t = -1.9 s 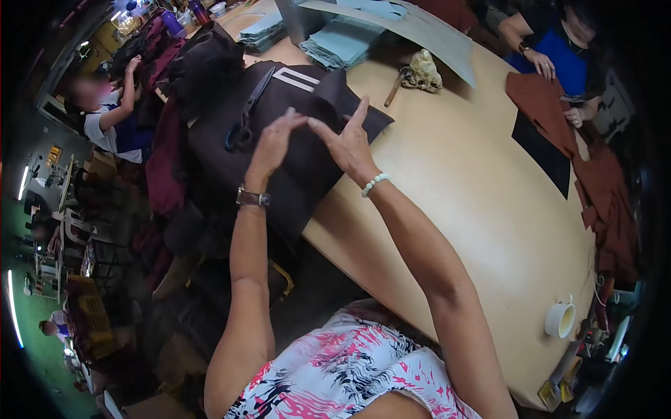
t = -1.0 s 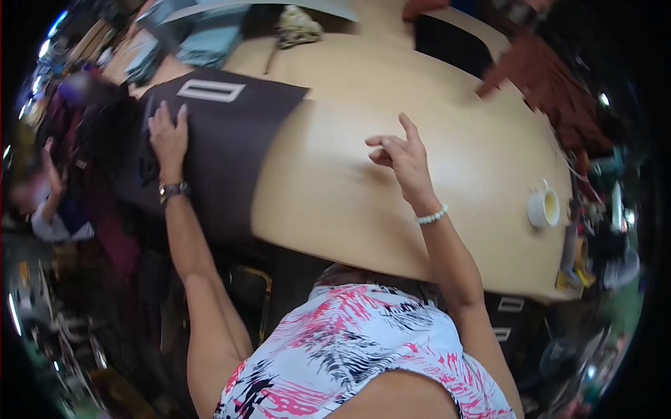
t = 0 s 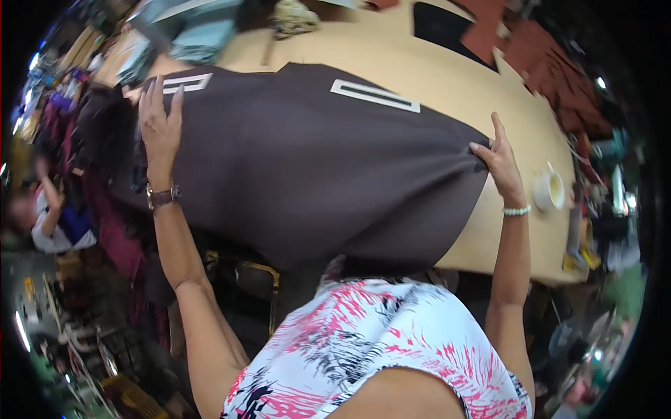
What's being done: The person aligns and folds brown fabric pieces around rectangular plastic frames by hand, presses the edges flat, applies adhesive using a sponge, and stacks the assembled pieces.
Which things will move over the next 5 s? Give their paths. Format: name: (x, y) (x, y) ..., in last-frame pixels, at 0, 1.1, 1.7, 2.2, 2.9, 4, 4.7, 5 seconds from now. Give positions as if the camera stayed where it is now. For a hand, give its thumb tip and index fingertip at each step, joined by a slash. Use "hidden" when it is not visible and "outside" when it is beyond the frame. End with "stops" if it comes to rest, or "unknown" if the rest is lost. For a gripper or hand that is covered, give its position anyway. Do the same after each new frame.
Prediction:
dark brown fabric piece with rectangular frame: (351, 168) (458, 225) (450, 222) stops
left hand: (179, 90)/(161, 75) (444, 208)/(457, 166) unknown
right hand: (472, 146)/(491, 116) (526, 242)/(551, 227) (551, 192)/(558, 193) (551, 223)/(546, 209) (494, 224)/(502, 202) (465, 214)/(473, 183) (436, 220)/(429, 185) (501, 232)/(505, 198)

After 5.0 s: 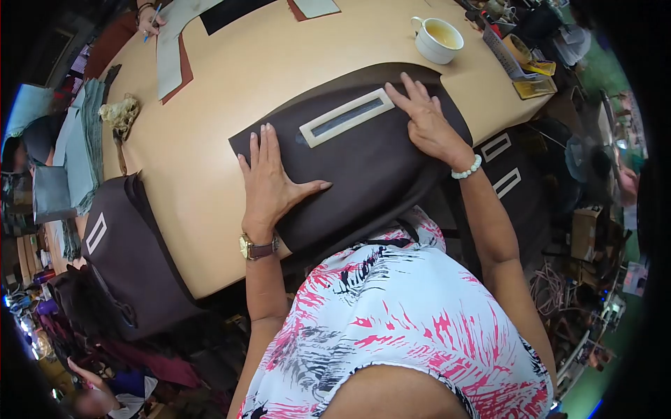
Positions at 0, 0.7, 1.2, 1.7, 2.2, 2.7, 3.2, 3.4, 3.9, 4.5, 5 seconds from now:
dark brown fabric piece with rectangular frame: (351, 157) (351, 157) (351, 157) (350, 148) (258, 35) (249, 12) (318, 117) (322, 125) (311, 106) (304, 96) (309, 101)
right hand: (411, 120)/(386, 87) (379, 133)/(365, 100) (348, 155)/(326, 125) (447, 91)/(452, 63) outside outside (448, 118)/(449, 76) (408, 75)/(416, 32) (375, 22)/outside (350, 4)/outside (345, 3)/outside

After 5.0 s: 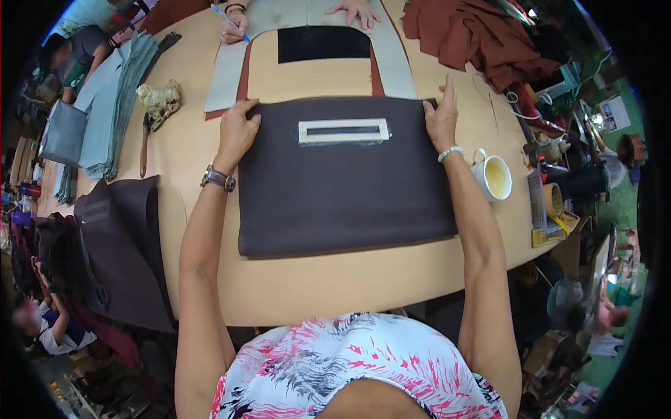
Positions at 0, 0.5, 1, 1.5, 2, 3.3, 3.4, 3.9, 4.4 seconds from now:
dark brown fabric piece with rectangular frame: (346, 176) (348, 177) (348, 177) (348, 177) (348, 177) (344, 178) (345, 176) (343, 176) (419, 205)
left hand: (258, 115)/(255, 97) (344, 247)/(351, 215) (354, 278)/(355, 247) (286, 254)/(288, 234) (333, 210)/(342, 200) (262, 150)/(236, 146) (260, 150)/(230, 138) (250, 144)/(233, 125) (260, 153)/(267, 105)
right hand: (427, 101)/(451, 75) (380, 254)/(397, 233) (352, 272)/(366, 239) (434, 241)/(458, 215) (433, 244)/(452, 223) (418, 145)/(459, 120) (421, 144)/(465, 121) (430, 139)/(462, 121) (504, 174)/(556, 161)

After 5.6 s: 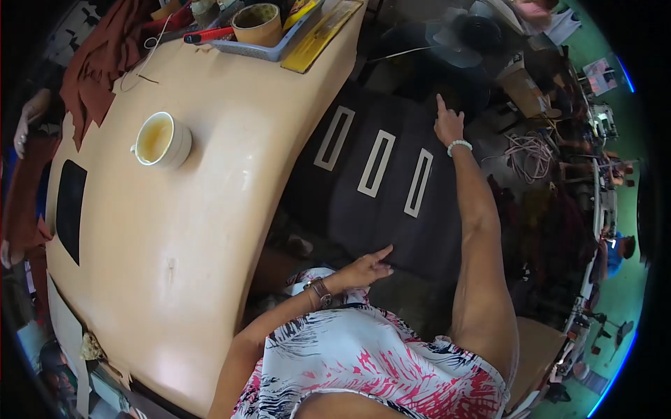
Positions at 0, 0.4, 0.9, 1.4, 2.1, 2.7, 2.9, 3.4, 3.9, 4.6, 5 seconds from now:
dark brown fabric piece with rectangular frame: outside outside outside outside outside outside outside outside outside (175, 387) (205, 324)
left hand: (390, 272)/(390, 247) (389, 263)/(386, 243) (369, 268)/(370, 254) (204, 381)/(213, 373) (138, 394)/(138, 399) (144, 415)/(144, 409) (144, 414)/(143, 411) outside outside outside (144, 385)/(126, 387)
right hand: (440, 121)/(439, 95) (431, 126)/(439, 104) (280, 247)/(270, 208) (171, 328)/(146, 302) (184, 350)/(157, 338) outside outside outside/(132, 414) (155, 412)/(131, 405) (120, 344)/(101, 317) (165, 245)/(137, 210)

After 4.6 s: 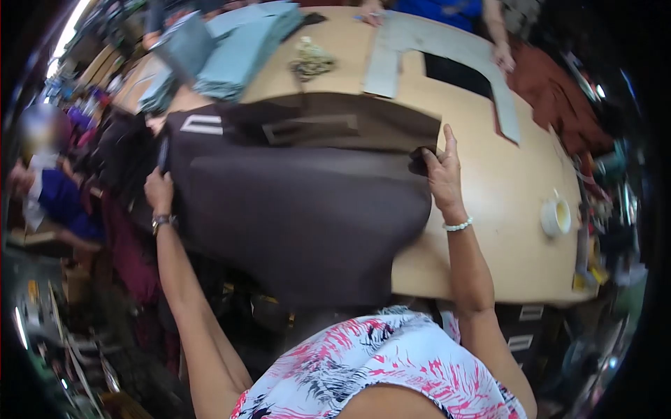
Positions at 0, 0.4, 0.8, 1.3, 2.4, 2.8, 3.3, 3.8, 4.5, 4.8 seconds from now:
dark brown fabric piece with rectangular frame: (315, 199) (417, 247) (462, 252) (471, 252) (460, 252) stops
blue-handled scissors: (163, 162) (173, 190) stops
left hand: (167, 172)/(158, 166) (380, 177)/(374, 141) (449, 293)/(457, 257) (447, 238)/(448, 214) (441, 226)/(448, 202) stops
right hand: (425, 150)/(446, 128) (519, 232)/(543, 213) (535, 247)/(562, 234) (544, 258)/(566, 247) (564, 249)/(558, 235) (514, 263)/(510, 232) (509, 254)/(513, 231) (513, 250)/(513, 222) (477, 243)/(477, 213) (461, 238)/(461, 208)

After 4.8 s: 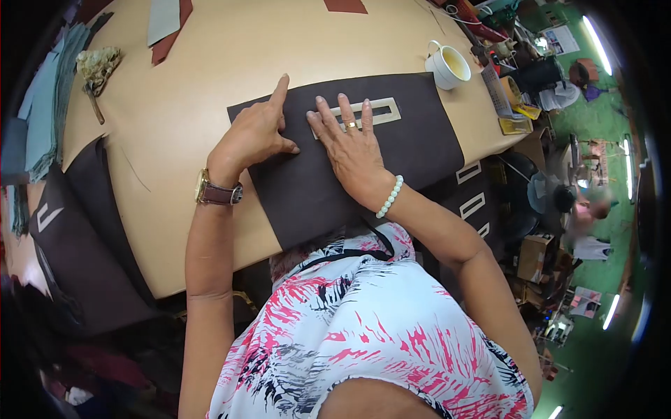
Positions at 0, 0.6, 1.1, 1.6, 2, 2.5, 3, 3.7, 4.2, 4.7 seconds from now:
dark brown fabric piece with rectangular frame: (341, 155) (350, 153) (322, 113) outside (304, 93) (308, 103) (313, 102) (323, 145) (314, 134) (327, 130)
left hand: (294, 152)/(284, 78) (280, 225)/(252, 206) (183, 27)/(181, 22) unknown
right hand: (331, 144)/(311, 112) (463, 166)/(481, 148) (416, 16)/(424, 4) outside (434, 102)/(452, 78) (431, 116)/(452, 91) (435, 120)/(455, 95) (429, 109)/(456, 77) (406, 55)/(423, 28) (307, 33)/outside

